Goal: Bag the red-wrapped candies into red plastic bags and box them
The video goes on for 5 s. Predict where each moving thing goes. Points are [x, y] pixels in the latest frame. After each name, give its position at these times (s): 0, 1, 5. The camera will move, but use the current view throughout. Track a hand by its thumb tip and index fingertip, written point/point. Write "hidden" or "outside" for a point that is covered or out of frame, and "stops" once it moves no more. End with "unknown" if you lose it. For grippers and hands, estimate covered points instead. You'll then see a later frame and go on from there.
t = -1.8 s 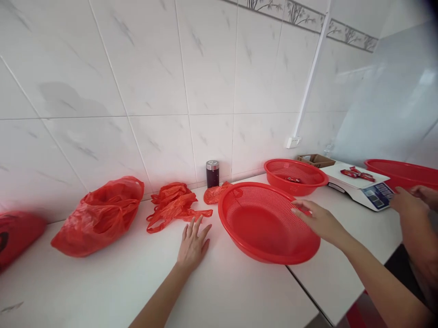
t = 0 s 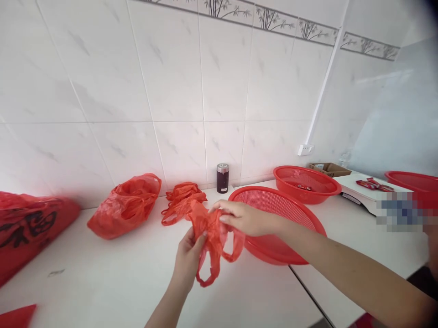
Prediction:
red plastic bag: [214, 239] [190, 308] hidden
handful of red-wrapped candies: [304, 187] [304, 187] [267, 243]
left hand: [206, 230]/[207, 223] [125, 307]/[120, 313] unknown
right hand: [223, 216]/[213, 214] [242, 323]/[218, 307] [267, 256]/[255, 223]

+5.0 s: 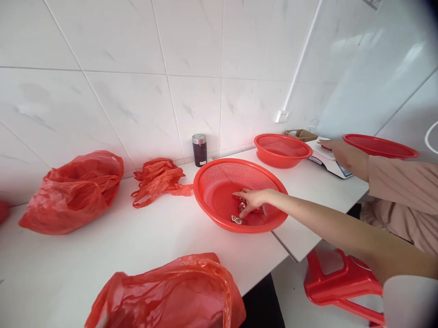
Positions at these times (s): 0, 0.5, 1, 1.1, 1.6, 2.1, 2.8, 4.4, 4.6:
red plastic bag: hidden hidden [190, 290] [193, 276] [183, 280] [182, 279] [181, 278] hidden [120, 288]
handful of red-wrapped candies: [245, 209] [246, 204] [257, 187] [247, 183] [197, 261] [199, 259] [199, 259] hidden hidden
right hand: [245, 220]/[234, 193] [242, 216]/[239, 197] [249, 191]/[247, 181] [236, 189]/[235, 177] [204, 284]/[182, 258] unknown

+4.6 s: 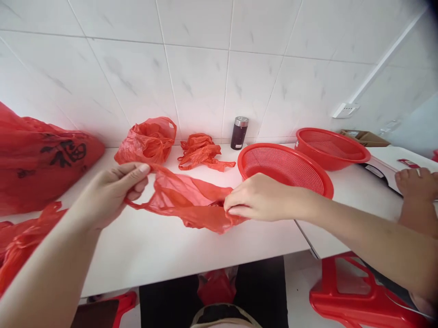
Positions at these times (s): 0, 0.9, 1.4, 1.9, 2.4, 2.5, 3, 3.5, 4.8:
red plastic bag: [192, 202] [189, 222] [189, 216] [186, 211] [192, 228] [192, 227] [188, 225] [188, 223] [187, 221]
left hand: [150, 167]/[138, 186] [156, 210]/[159, 190] [150, 205]/[145, 180] [110, 215]/[108, 218] [137, 172]/[144, 147] [176, 190]/[180, 154] [193, 169]/[195, 193] [184, 203]/[196, 201] [146, 232]/[159, 231]

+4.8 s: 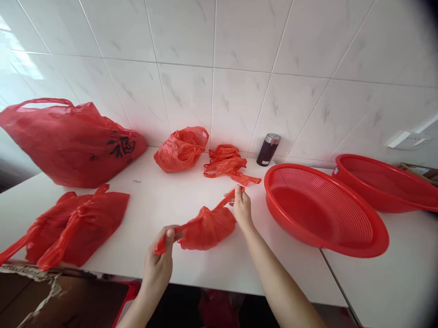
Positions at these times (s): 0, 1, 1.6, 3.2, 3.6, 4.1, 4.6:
red plastic bag: [207, 228] [209, 220] [205, 222] [23, 230] [48, 216] [45, 220] hidden
left hand: [171, 229]/[181, 231] [190, 208]/[191, 212] [171, 220]/[169, 232] [59, 208]/[40, 219] [53, 203]/[45, 207] [87, 215]/[65, 221] unknown
right hand: [238, 185]/[228, 194] [226, 194]/[225, 196] [237, 191]/[231, 196] [230, 195]/[230, 197] stops

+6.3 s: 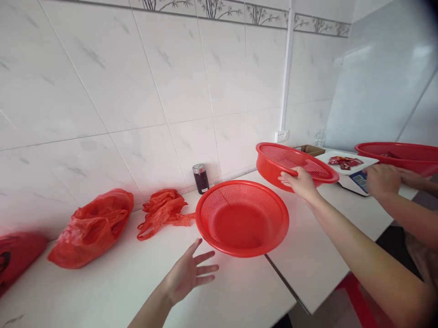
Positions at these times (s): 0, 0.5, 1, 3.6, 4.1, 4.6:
red plastic bag: [162, 215] [162, 215] [158, 223] outside [164, 310] [169, 315]
red plastic colander: [294, 169] [220, 213] hidden [239, 211] stops
pair of red-wrapped candies: hidden [217, 211] hidden [240, 218] stops
pair of small dark red candies: hidden [226, 207] hidden [247, 216] stops
right hand: [283, 172]/[287, 172] [255, 239]/[254, 235] unknown

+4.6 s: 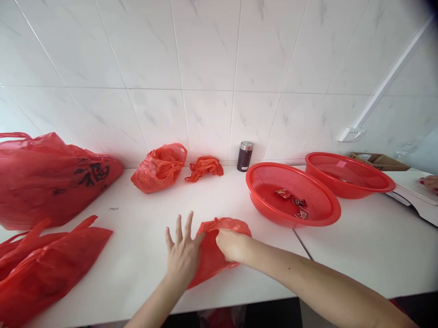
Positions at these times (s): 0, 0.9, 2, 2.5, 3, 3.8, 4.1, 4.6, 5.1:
red plastic bag: [216, 248] [212, 248] [236, 286] [237, 270] [234, 265] [233, 263] stops
pair of red-wrapped candies: [291, 201] [291, 201] [291, 201] [285, 232] [290, 200] [229, 247] stops
pair of small dark red candies: [300, 202] [300, 202] [300, 202] [300, 202] [300, 202] [300, 202] [261, 208] [254, 204] [209, 244]
left hand: [194, 246]/[205, 235] [188, 245]/[186, 249] [198, 256]/[207, 242] [199, 243]/[199, 231] [202, 239]/[199, 226] [201, 246]/[198, 229] [191, 250]/[183, 230] [184, 250]/[176, 236] [189, 256]/[188, 259]
right hand: [215, 253]/[219, 253] [250, 254]/[227, 239] [268, 212]/[264, 191] [286, 244]/[271, 215] [283, 203]/[280, 191] [259, 203]/[256, 193] [281, 221]/[277, 215] [253, 214]/[247, 200] [218, 249]/[207, 243]

